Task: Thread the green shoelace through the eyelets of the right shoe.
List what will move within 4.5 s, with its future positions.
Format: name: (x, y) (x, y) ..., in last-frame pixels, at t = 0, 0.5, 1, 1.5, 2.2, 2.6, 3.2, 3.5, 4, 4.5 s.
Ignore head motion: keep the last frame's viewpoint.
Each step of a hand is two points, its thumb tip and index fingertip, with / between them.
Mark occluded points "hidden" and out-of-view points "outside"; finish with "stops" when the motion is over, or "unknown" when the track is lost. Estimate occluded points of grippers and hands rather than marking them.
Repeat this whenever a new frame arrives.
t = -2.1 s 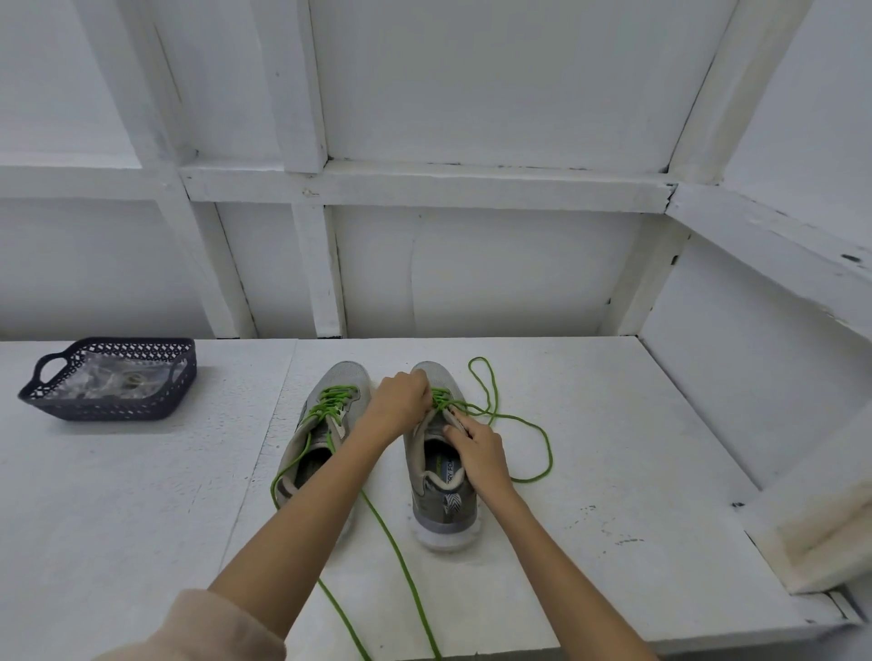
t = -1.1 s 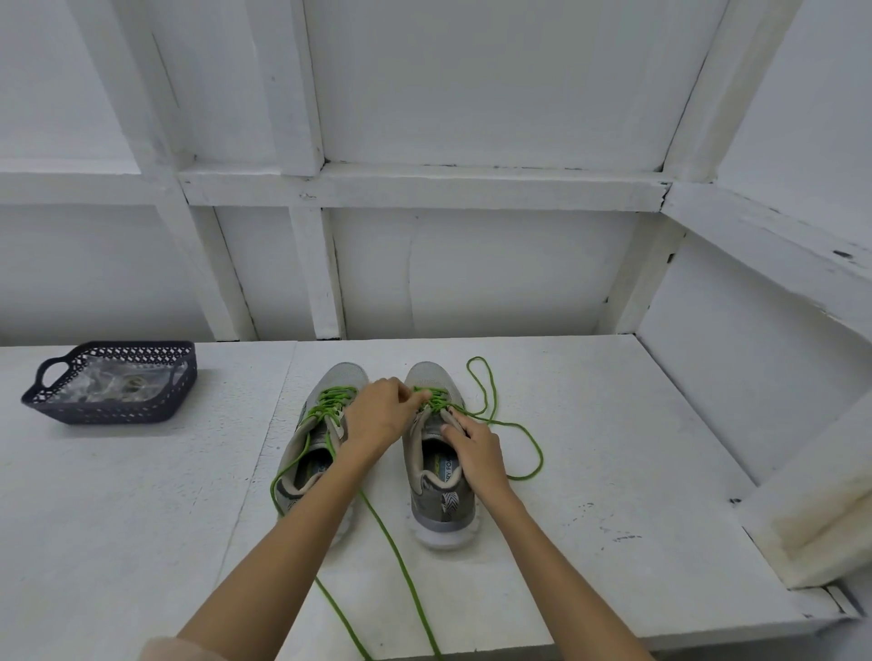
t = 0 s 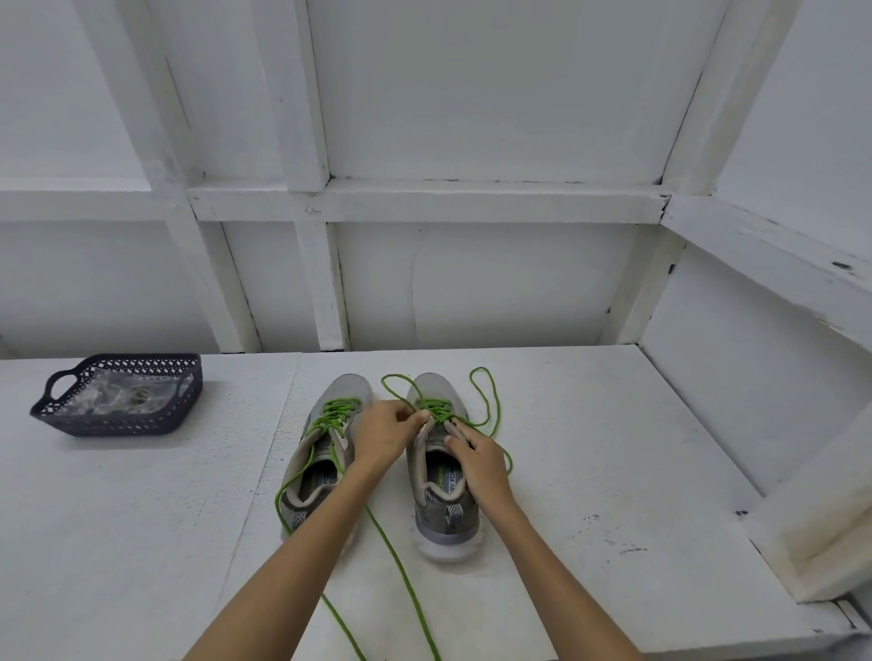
left hand: (429, 406)/(415, 426) (398, 380)/(394, 402) (427, 399)/(411, 417) (410, 389)/(405, 405) (405, 396)/(406, 415) (398, 407)/(396, 417) (430, 435)/(425, 441) stops
right hand: (447, 437)/(447, 418) (448, 435)/(450, 418) (448, 437)/(452, 417) (448, 436)/(452, 418) (447, 436)/(450, 418) (460, 412)/(448, 437) (450, 420)/(453, 426) (446, 406)/(457, 414) (452, 413)/(463, 424) (451, 415)/(457, 425)

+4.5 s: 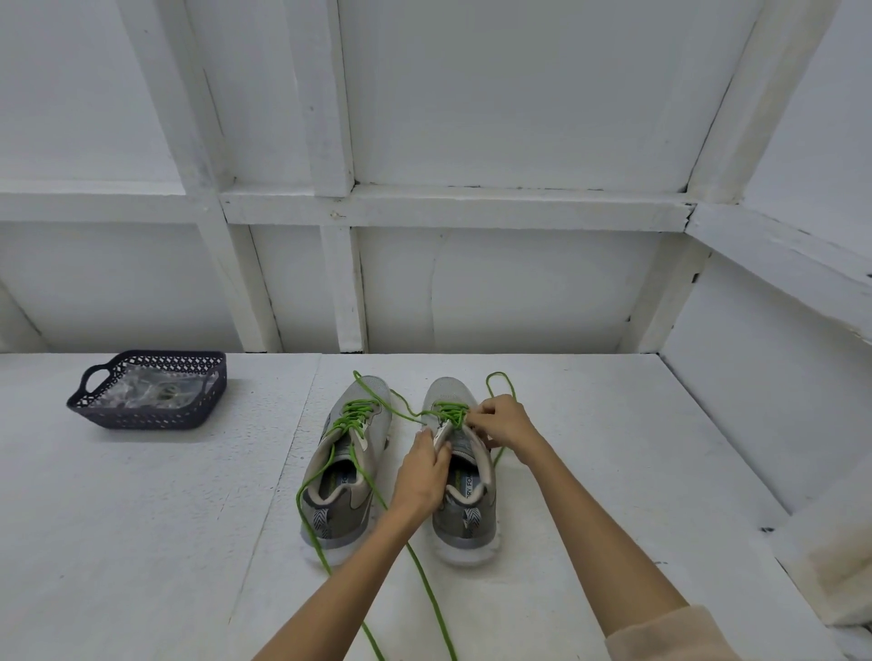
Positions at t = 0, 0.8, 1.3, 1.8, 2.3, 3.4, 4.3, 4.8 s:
right hand: (469, 419)/(475, 429) (473, 418)/(474, 425) (485, 400)/(488, 422) (487, 399)/(490, 417) (481, 394)/(488, 415) (476, 393)/(490, 419) (484, 404)/(486, 424) (470, 403)/(480, 428)

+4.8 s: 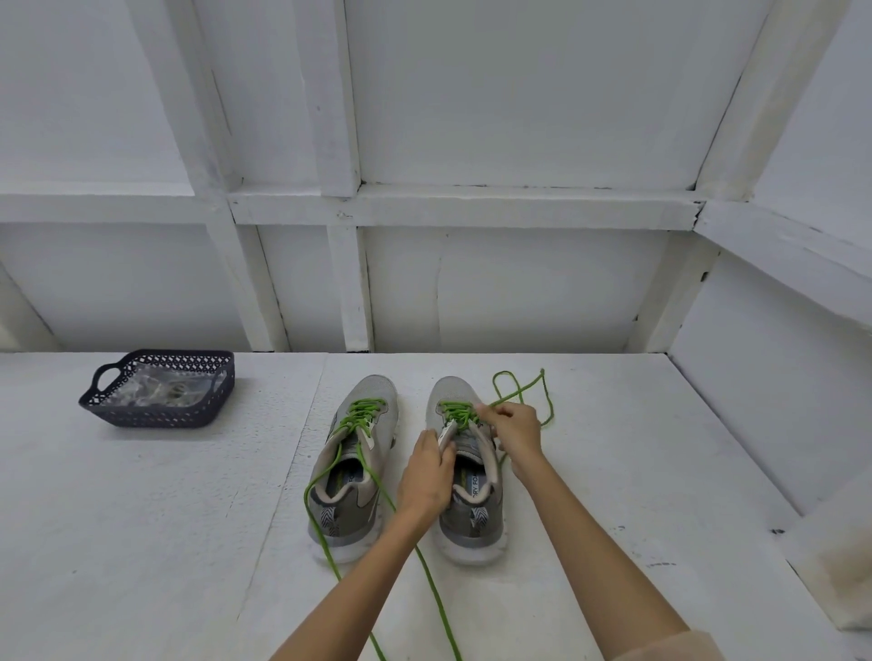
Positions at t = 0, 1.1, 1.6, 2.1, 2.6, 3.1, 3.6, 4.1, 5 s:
left hand: (450, 439)/(445, 449) (448, 418)/(439, 421) (454, 410)/(440, 428) (432, 409)/(429, 411) (442, 405)/(434, 413) (439, 399)/(432, 410) (438, 393)/(431, 414) (442, 401)/(431, 425) (422, 379)/(421, 395)
right hand: (476, 402)/(487, 427) (466, 431)/(474, 406) (466, 436)/(473, 410) (466, 435)/(473, 410) (466, 434)/(473, 410) (467, 434)/(472, 408) (472, 435)/(472, 419) stops

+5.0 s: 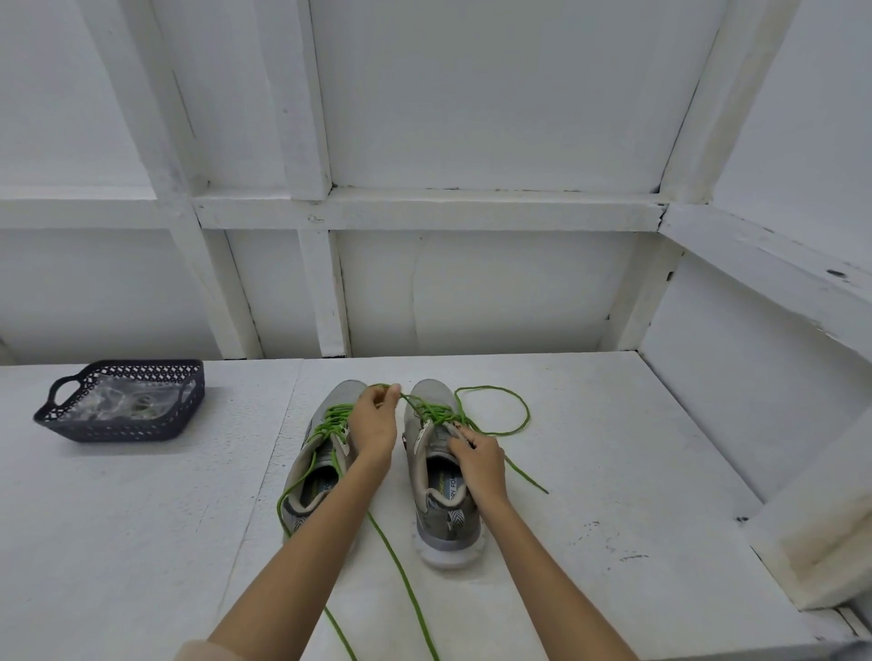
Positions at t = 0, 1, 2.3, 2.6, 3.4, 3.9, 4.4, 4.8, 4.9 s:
left hand: (397, 383)/(397, 400) (398, 389)/(401, 406) (434, 411)/(418, 422) (434, 434)/(395, 414) (430, 443)/(406, 423) (429, 441)/(400, 419) stops
right hand: (450, 443)/(449, 426) (448, 444)/(441, 443) (462, 416)/(446, 416) (452, 418)/(455, 417) (452, 420)/(449, 420) (448, 418)/(454, 429) (459, 425)/(448, 417) (446, 411)/(453, 413) (448, 416)/(456, 420)

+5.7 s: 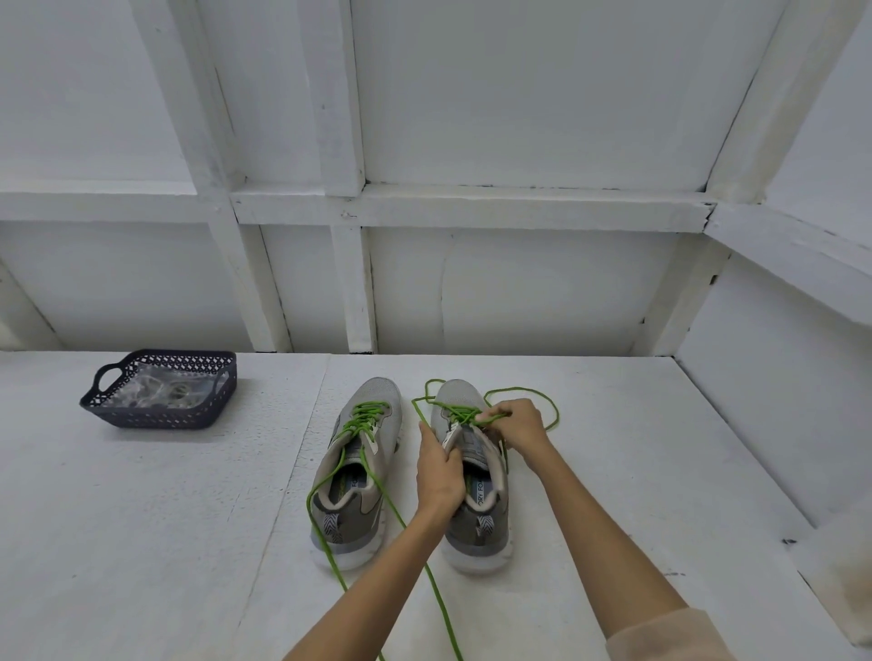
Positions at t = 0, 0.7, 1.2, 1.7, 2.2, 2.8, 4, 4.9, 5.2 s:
left hand: (451, 447)/(419, 416) (451, 446)/(420, 417) (450, 447)/(421, 419) (452, 446)/(425, 420) (451, 447)/(425, 420) (452, 447)/(431, 421) (451, 446)/(426, 420) (444, 407)/(438, 418) (450, 404)/(442, 405)
right hand: (478, 422)/(478, 423) (504, 395)/(502, 402) (505, 391)/(503, 396) (480, 411)/(488, 424) (473, 417)/(482, 430) (497, 393)/(500, 416) (482, 412)/(491, 426) (469, 443)/(476, 436) (471, 441)/(478, 438)

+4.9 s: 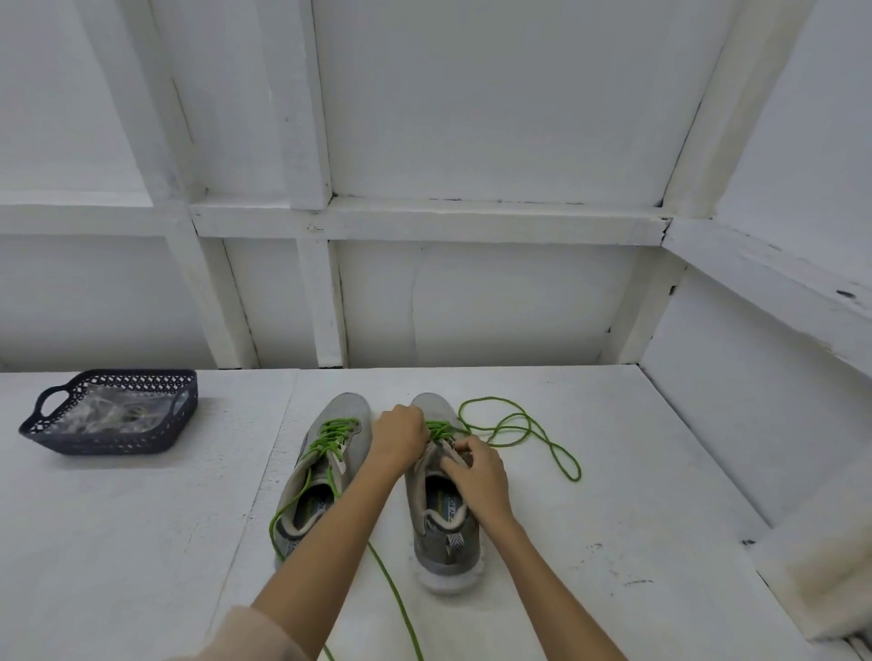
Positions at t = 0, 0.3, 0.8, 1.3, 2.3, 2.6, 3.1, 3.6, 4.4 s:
left hand: (415, 421)/(409, 433) (421, 419)/(413, 420) (419, 417)/(409, 424) (423, 418)/(410, 438) (422, 420)/(414, 421) (403, 403)/(402, 408) (426, 428)/(413, 442) (401, 408)/(401, 416) (401, 402)/(397, 410)

